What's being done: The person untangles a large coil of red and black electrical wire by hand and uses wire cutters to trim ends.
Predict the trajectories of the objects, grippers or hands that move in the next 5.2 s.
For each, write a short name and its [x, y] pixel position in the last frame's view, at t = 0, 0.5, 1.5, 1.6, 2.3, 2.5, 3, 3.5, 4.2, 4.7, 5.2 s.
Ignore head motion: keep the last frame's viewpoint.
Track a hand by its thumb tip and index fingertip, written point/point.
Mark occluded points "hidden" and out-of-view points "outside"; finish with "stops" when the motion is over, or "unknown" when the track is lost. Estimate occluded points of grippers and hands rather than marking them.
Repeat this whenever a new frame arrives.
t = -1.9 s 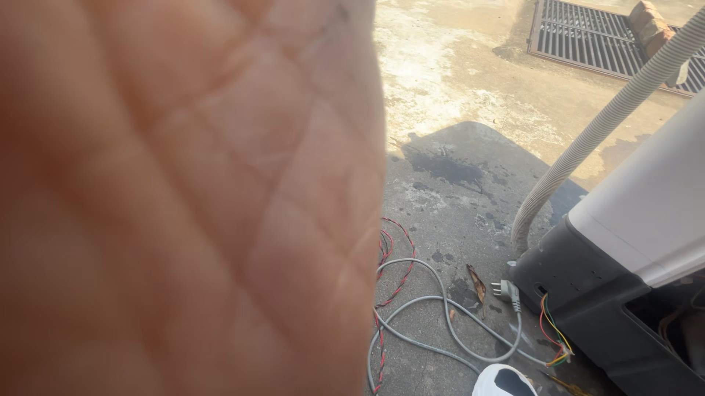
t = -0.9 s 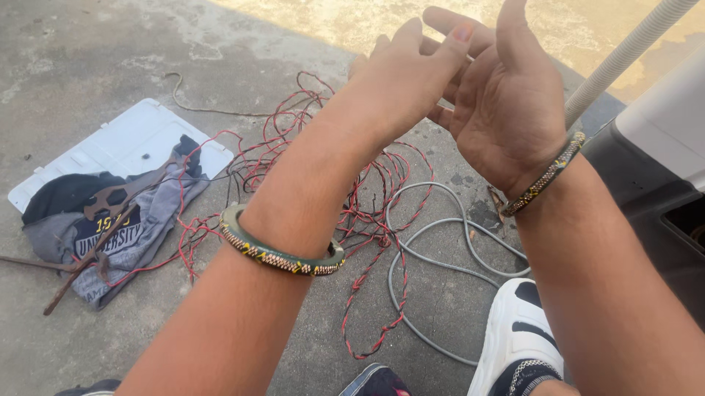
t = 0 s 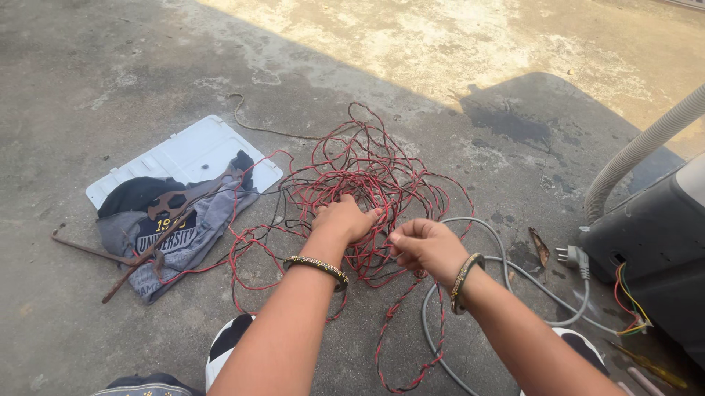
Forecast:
tangled red and black wire: [355, 200] [355, 185] [366, 188] [359, 194] [353, 193] [352, 179] [328, 165] [323, 170] [321, 174] [315, 189] [311, 192]
left hand: [382, 212]/[343, 199] [383, 209]/[360, 200] [339, 224]/[335, 212] [332, 250]/[325, 229] [356, 236]/[349, 191] [363, 235]/[372, 195] [395, 193]/[378, 166] [404, 178]/[392, 153] [442, 170]/[436, 118] [449, 174]/[439, 107] [445, 156]/[434, 91]
right hand: [394, 237]/[394, 241] [370, 264]/[365, 251] [424, 210]/[422, 198] [423, 209]/[422, 198] [402, 212]/[398, 203] [403, 209]/[399, 200] [380, 227]/[381, 201] [442, 163]/[440, 162] [462, 154]/[456, 153] [466, 156]/[462, 157] [464, 161]/[456, 163]

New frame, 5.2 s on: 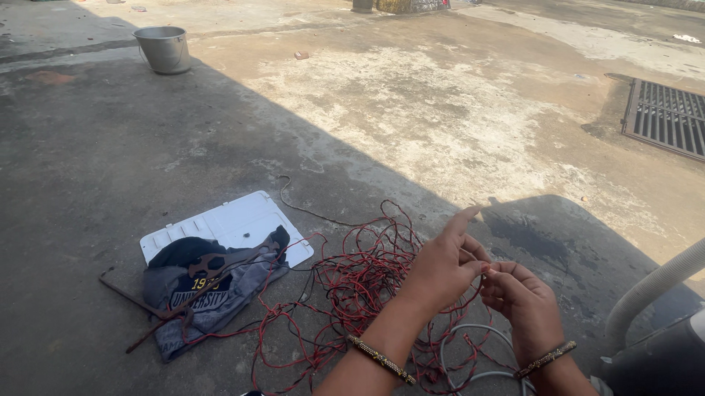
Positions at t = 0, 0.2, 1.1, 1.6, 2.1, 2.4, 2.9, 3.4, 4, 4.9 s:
tangled red and black wire: [369, 284] [367, 282] [365, 282] [365, 280] [364, 278] [365, 277] [363, 276] [362, 277] [362, 278] [440, 320]
left hand: [481, 266]/[476, 207] [473, 263]/[469, 204] [468, 260]/[471, 210] [462, 264]/[477, 219] [462, 268]/[471, 216] [451, 262]/[462, 211] [466, 250]/[449, 208] [458, 266]/[475, 215] [461, 272]/[482, 221] [458, 308]/[485, 268]
right hand: [496, 271]/[488, 272] [495, 272]/[488, 272] [486, 274]/[479, 267] [479, 280]/[490, 268] [477, 280]/[491, 271] [477, 279]/[492, 271] [477, 279]/[490, 270] [472, 281]/[476, 265] [470, 285]/[472, 268] [464, 330]/[468, 317]

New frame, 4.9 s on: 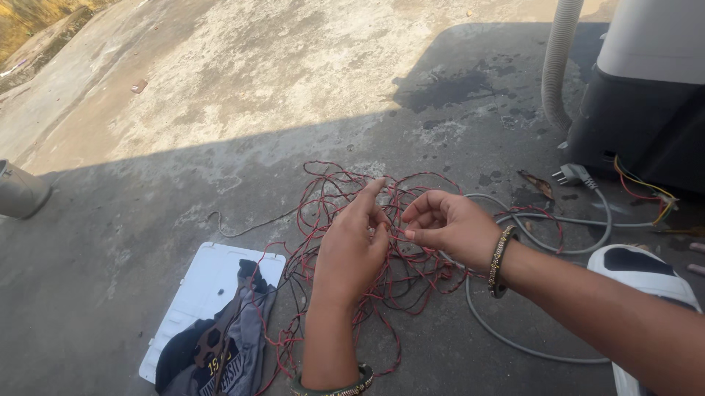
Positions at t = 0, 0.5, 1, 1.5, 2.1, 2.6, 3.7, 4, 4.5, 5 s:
tangled red and black wire: [380, 247] [380, 245] [365, 250] [352, 256] [319, 254] [314, 259] [320, 263] [318, 266] [317, 264] [320, 259]
left hand: [381, 230]/[377, 179] [377, 217]/[358, 159] [376, 207]/[318, 160] [380, 203]/[345, 176] [377, 190]/[361, 166] [384, 185]/[354, 141] [386, 209]/[357, 142] [389, 202]/[355, 139] [378, 200]/[326, 145] [373, 199]/[356, 182]
right hand: [407, 235]/[406, 220] [406, 217]/[400, 197] [407, 206]/[407, 186] [405, 204]/[394, 180] [419, 178]/[406, 164] [418, 165]/[407, 164] [409, 193]/[406, 187] [412, 185]/[405, 185] [410, 194]/[403, 186] [402, 199]/[400, 189]

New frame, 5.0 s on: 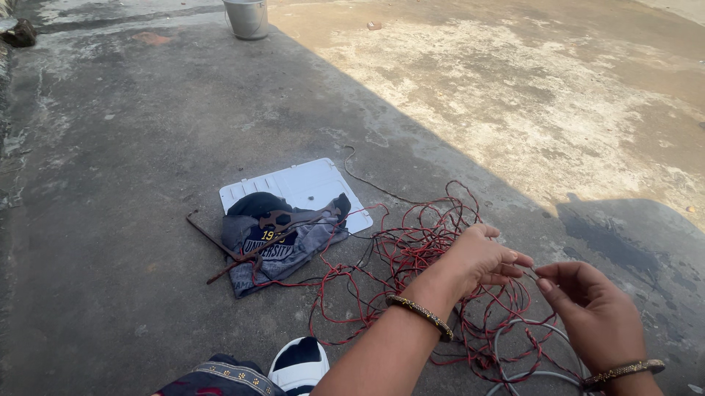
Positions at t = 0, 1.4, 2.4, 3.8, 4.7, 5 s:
tangled red and black wire: [424, 259] [423, 257] [423, 258] [427, 259] [466, 266] [468, 258]
left hand: [513, 261]/[504, 237] [537, 265]/[523, 204] [526, 266]/[456, 222] [527, 276]/[477, 227] [499, 306]/[487, 281] [553, 282]/[561, 287]
right hand: [542, 284]/[545, 277] [549, 285]/[558, 269] [536, 284]/[546, 281] [540, 288]/[543, 281] [547, 275]/[543, 269] [557, 282]/[554, 276]

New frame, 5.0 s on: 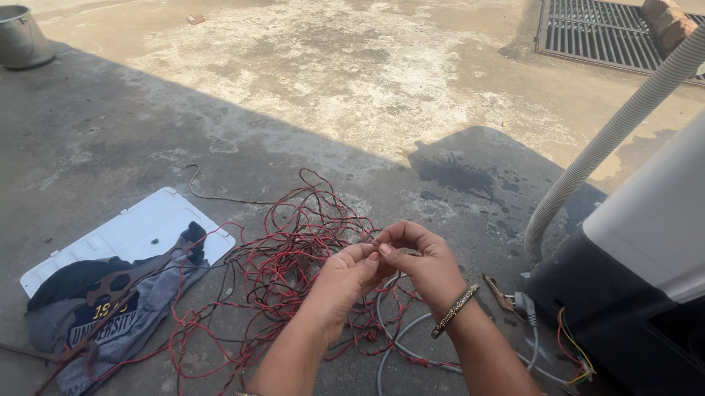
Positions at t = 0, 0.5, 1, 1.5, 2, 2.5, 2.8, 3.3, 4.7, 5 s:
tangled red and black wire: [297, 259] [305, 255] [326, 264] [323, 263] [325, 272] [296, 260] [278, 263] [269, 271] [258, 271] [257, 276]
pink-handled wire cutters: hidden hidden outside outside [564, 314] [432, 171] [293, 236] [318, 255] [354, 238] [353, 240]
left hand: [378, 252]/[389, 251] [420, 256]/[427, 276] [600, 365]/[594, 368] [520, 347]/[523, 342] [440, 266]/[437, 265] [353, 229]/[367, 232] [327, 247]/[340, 239] [300, 226]/[301, 227] [332, 202]/[333, 215] [335, 206]/[336, 216]
right hand: [383, 249]/[381, 244] [418, 246]/[417, 241] [585, 334]/[578, 349] outside outside/[559, 360] [441, 213]/[447, 151] [354, 298]/[331, 280] [345, 285]/[341, 287] [389, 266]/[374, 272] [386, 268]/[372, 269]

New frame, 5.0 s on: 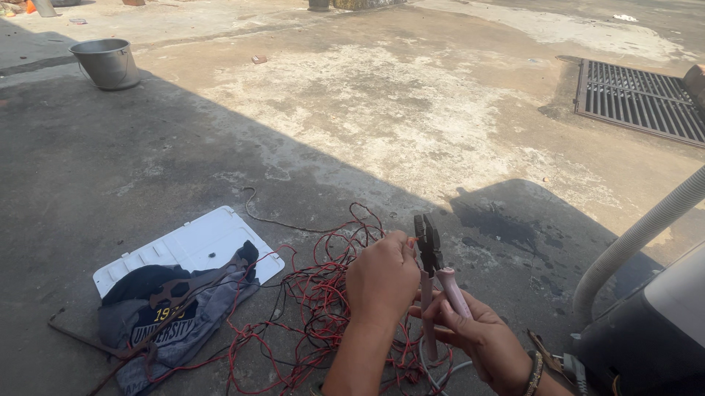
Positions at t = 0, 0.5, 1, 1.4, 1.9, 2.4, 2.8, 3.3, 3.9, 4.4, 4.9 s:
pink-handled wire cutters: [435, 275] [439, 278] [455, 301] [460, 305] [462, 305] [461, 305] [454, 307] [455, 297] [467, 295] [435, 302] [444, 301]
left hand: [409, 241]/[406, 250] [413, 246]/[410, 253] [433, 261]/[425, 262] [435, 264]/[429, 264] [436, 264]/[430, 264] [437, 264]/[430, 265] [429, 262]/[423, 263] [426, 251]/[415, 255] [418, 253]/[410, 264] stops
right hand: [446, 306]/[430, 305] [440, 307]/[433, 303] [438, 314]/[436, 325] [447, 302]/[439, 335] [445, 308]/[451, 339] [441, 313]/[450, 339] [440, 317]/[446, 343] [440, 306]/[446, 333] [456, 303]/[436, 314] [432, 311]/[408, 311] [433, 317]/[430, 326]

